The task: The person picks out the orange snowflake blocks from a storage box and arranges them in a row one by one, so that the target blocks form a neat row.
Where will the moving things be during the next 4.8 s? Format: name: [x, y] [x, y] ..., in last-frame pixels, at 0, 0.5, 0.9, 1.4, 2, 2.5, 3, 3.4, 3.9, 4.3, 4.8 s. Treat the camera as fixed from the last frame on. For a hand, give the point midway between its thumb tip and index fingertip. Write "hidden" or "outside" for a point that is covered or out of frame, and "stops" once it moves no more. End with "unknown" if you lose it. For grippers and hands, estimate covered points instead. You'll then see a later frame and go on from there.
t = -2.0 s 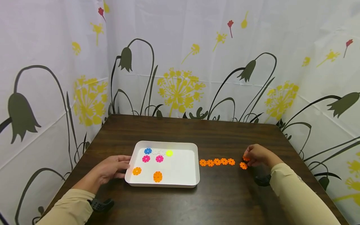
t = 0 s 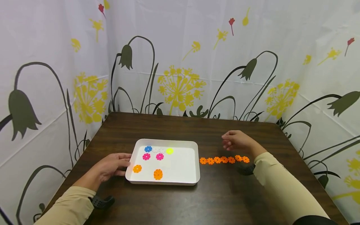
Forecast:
orange snowflake block: [159, 173] [159, 173] [159, 173] [157, 175] [169, 165] [181, 155] [221, 143] [252, 155] [252, 158] stops
orange snowflake block: [158, 176] [158, 176] [158, 176] [158, 176] [167, 167] [173, 163] stops
right hand: [214, 140] [163, 152] [152, 163] [152, 173] [162, 163] [175, 152] [214, 140] [242, 151] [244, 156] [234, 146] [191, 137]

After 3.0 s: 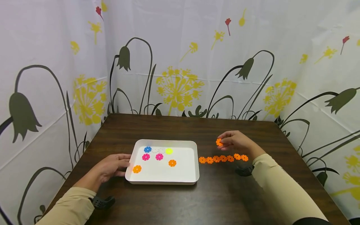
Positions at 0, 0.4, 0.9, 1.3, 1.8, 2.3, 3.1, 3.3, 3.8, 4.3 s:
orange snowflake block: [219, 142] [250, 153] [250, 157] stops
orange snowflake block: [172, 163] [172, 163] [172, 163] [172, 163] [172, 163] [172, 163] [173, 163] [173, 163] [181, 160] [218, 139]
right hand: [212, 140] [241, 149] [243, 155] [233, 145] [189, 137] [166, 151] [163, 160] [164, 160] [169, 157] [208, 137]

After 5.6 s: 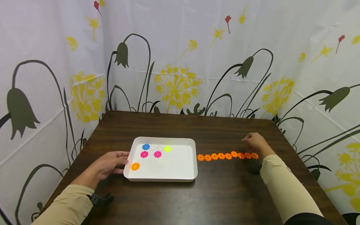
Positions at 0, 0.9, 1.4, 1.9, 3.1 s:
orange snowflake block: [135, 166] [135, 166] [134, 166] [142, 160] [261, 154]
right hand: [234, 142] [136, 157] [129, 166] [136, 159] [252, 151]

